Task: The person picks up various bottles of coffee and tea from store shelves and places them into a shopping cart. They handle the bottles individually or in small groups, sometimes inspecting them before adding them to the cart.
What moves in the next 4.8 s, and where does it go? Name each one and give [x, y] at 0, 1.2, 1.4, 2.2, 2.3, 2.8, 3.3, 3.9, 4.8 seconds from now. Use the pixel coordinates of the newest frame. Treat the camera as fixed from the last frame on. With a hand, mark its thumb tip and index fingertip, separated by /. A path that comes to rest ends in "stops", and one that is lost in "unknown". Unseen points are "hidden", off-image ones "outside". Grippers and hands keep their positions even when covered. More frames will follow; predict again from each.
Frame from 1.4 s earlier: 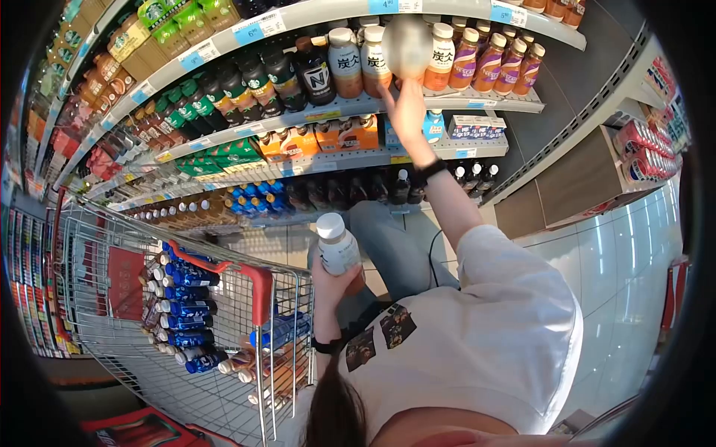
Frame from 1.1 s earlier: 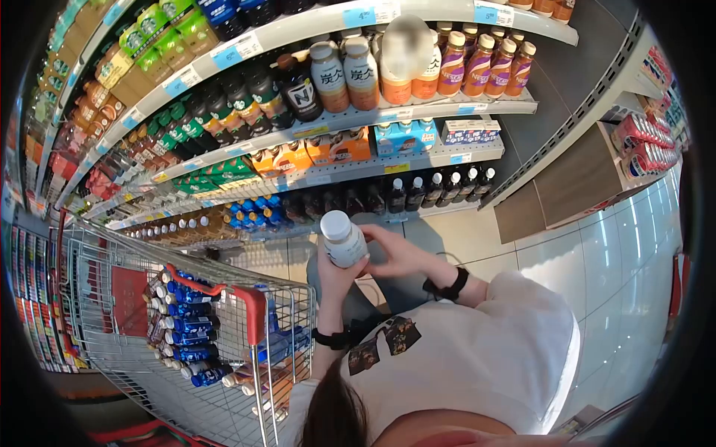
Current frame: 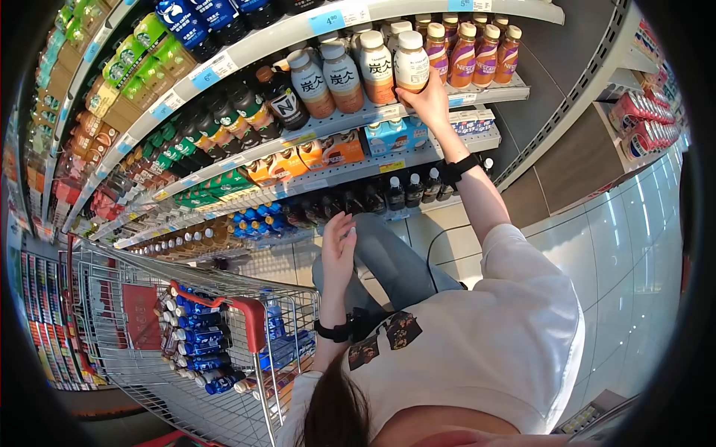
left hand: [353, 233]/[342, 213] [349, 240]/[352, 229] [350, 239]/[353, 230] outside outside outside outside outside unknown
right hand: [398, 90]/[424, 68] [422, 86]/[430, 74] [411, 89]/[427, 78] [409, 90]/[427, 77] [411, 93]/[426, 80] [383, 101]/[390, 83] [209, 410]/[194, 414] [269, 393]/[261, 389] unknown

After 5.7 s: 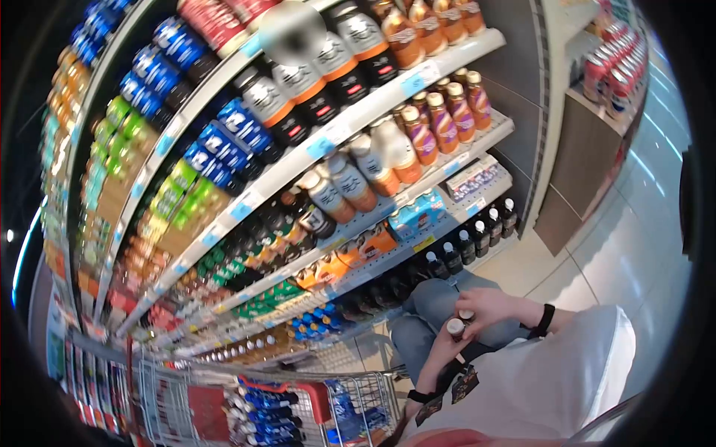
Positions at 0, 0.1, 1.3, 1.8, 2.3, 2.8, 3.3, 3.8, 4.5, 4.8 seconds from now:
purple-label Nescafe bottle: [467, 318] [470, 314] [507, 90] [483, 85] [475, 81] [471, 81] hidden hidden hidden hidden
purple-label Nescafe bottle: [455, 330] [457, 331] [460, 330] [459, 327] [462, 323] [462, 324] [455, 318] [476, 245] [515, 125] [499, 84]
left hand: [474, 335]/[465, 317] [472, 335]/[463, 319] [471, 336]/[465, 320] [470, 333]/[464, 318] [469, 327]/[463, 315] [471, 326]/[465, 314] [462, 321]/[451, 314] [401, 340]/[388, 329] [299, 424]/[282, 427] [302, 401]/[284, 409]
right hand: [464, 336]/[462, 315] [471, 329]/[463, 310] [501, 101]/[512, 85] [483, 99]/[489, 81] [476, 91]/[487, 88] [480, 89]/[483, 89] [475, 325]/[464, 305] [468, 263]/[472, 254] [509, 140]/[519, 125] [494, 98]/[503, 77]

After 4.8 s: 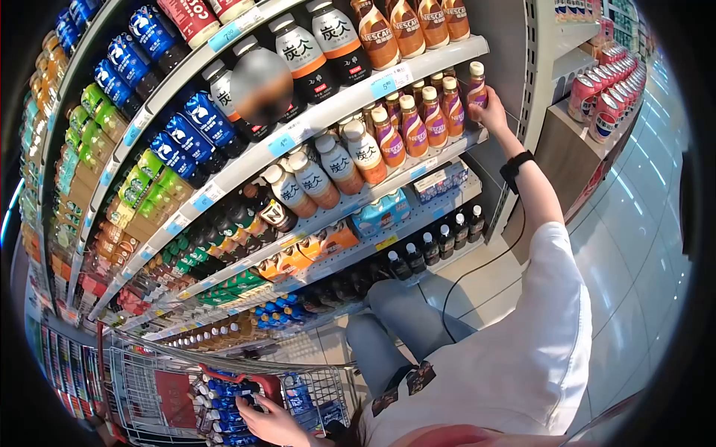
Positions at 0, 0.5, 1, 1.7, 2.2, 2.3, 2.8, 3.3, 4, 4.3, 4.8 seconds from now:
purple-label Nescafe bottle: [478, 92] [468, 98] stops
peach drink bottle with white cap: hidden hidden hidden hidden outside outside outside outside [234, 427] [239, 438] [278, 437]
left hand: [255, 393]/[240, 400] [256, 391]/[252, 394] [257, 399]/[252, 396] outside outside/[156, 446] [196, 434]/[196, 434] [302, 426]/[305, 429] [289, 429]/[294, 432] [205, 438]/[208, 442] [207, 440]/[204, 443] [256, 433]/[253, 439]
right hand: [471, 106]/[483, 85] [467, 110]/[471, 90] [475, 133]/[482, 114] [390, 333]/[383, 328] [387, 335]/[382, 330] stops

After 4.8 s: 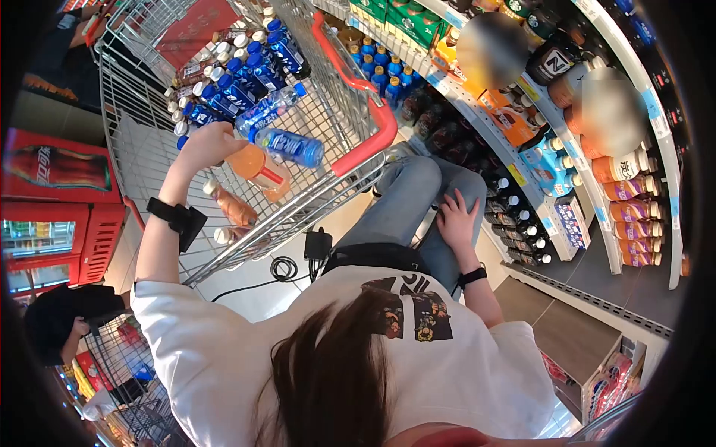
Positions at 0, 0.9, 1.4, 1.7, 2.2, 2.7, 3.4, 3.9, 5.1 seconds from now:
peach drink bottle with white cap: [253, 165] [275, 171] [275, 171] [275, 171] [275, 171] [275, 171] hidden hidden hidden
purple-label Nescafe bottle: [232, 205] hidden hidden hidden hidden [289, 57] [614, 166] [597, 188] [610, 249]
purple-label Nescafe bottle: [237, 236] hidden hidden hidden hidden [279, 95] [605, 254] [623, 211] [586, 242]
left hand: [245, 143]/[229, 144] [249, 157]/[242, 158] [272, 138]/[263, 142] [270, 144]/[261, 150] [241, 165]/[235, 177] [231, 62]/[215, 30] [557, 114]/[548, 115] [514, 192]/[522, 140] [523, 163]/[540, 163]
right hand: [442, 215]/[443, 208] [443, 216]/[445, 208] [441, 217]/[445, 209] [440, 219]/[447, 209] [442, 220]/[446, 210] [445, 218]/[448, 212] [536, 209]/[517, 184] [507, 212]/[556, 168] [569, 240]/[561, 212]

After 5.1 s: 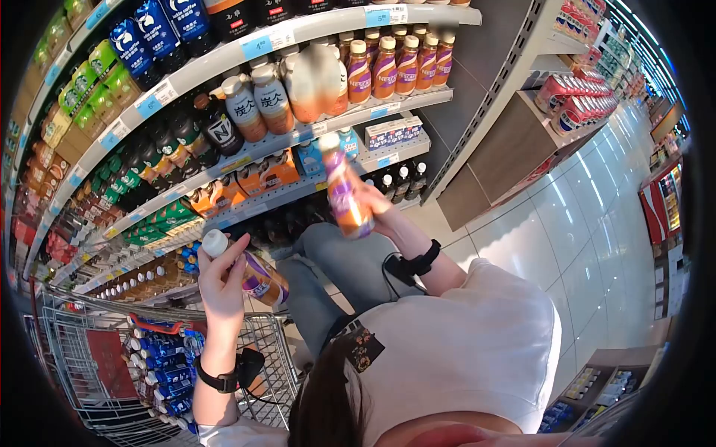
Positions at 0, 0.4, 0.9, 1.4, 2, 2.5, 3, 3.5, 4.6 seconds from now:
purple-label Nescafe bottle: [346, 190] [360, 258] [362, 243] [380, 237] [422, 78] [423, 75] [417, 71] [410, 67] [411, 69]
right hand: [354, 193]/[334, 187] [353, 256]/[360, 243] [358, 244]/[367, 236] [370, 242]/[372, 224] [419, 77]/[425, 62] [422, 74]/[422, 56] [417, 68]/[420, 56] [410, 64]/[412, 52] [404, 90]/[423, 82]

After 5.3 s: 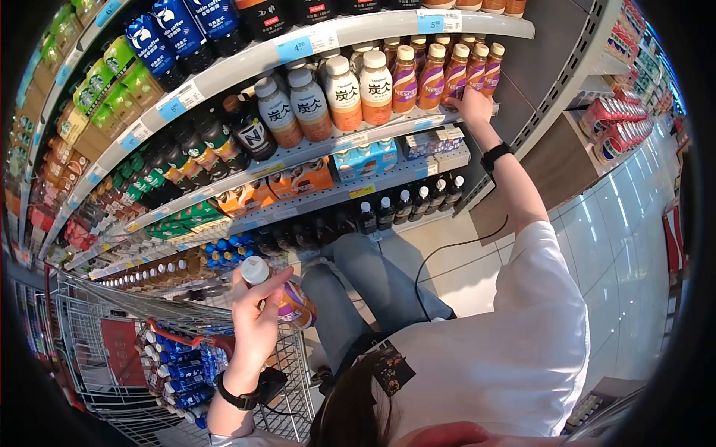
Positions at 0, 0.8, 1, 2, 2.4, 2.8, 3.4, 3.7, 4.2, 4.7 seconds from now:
purple-label Nescafe bottle: [286, 296] [272, 298] [279, 299] [376, 224] [463, 100] [445, 87] [435, 81] stops
left hand: [278, 289]/[286, 274] [268, 285]/[273, 263] [260, 278]/[257, 252] [322, 319]/[321, 285] [322, 319]/[320, 285] [321, 318]/[319, 284] stops
right hand: [448, 100]/[465, 98] [419, 154]/[421, 141] [348, 275]/[332, 263] [363, 256]/[372, 226] [440, 113]/[452, 100] [437, 110]/[456, 80] [423, 101]/[448, 84] [422, 100]/[449, 80] [425, 112]/[447, 103] [426, 111]/[446, 104]

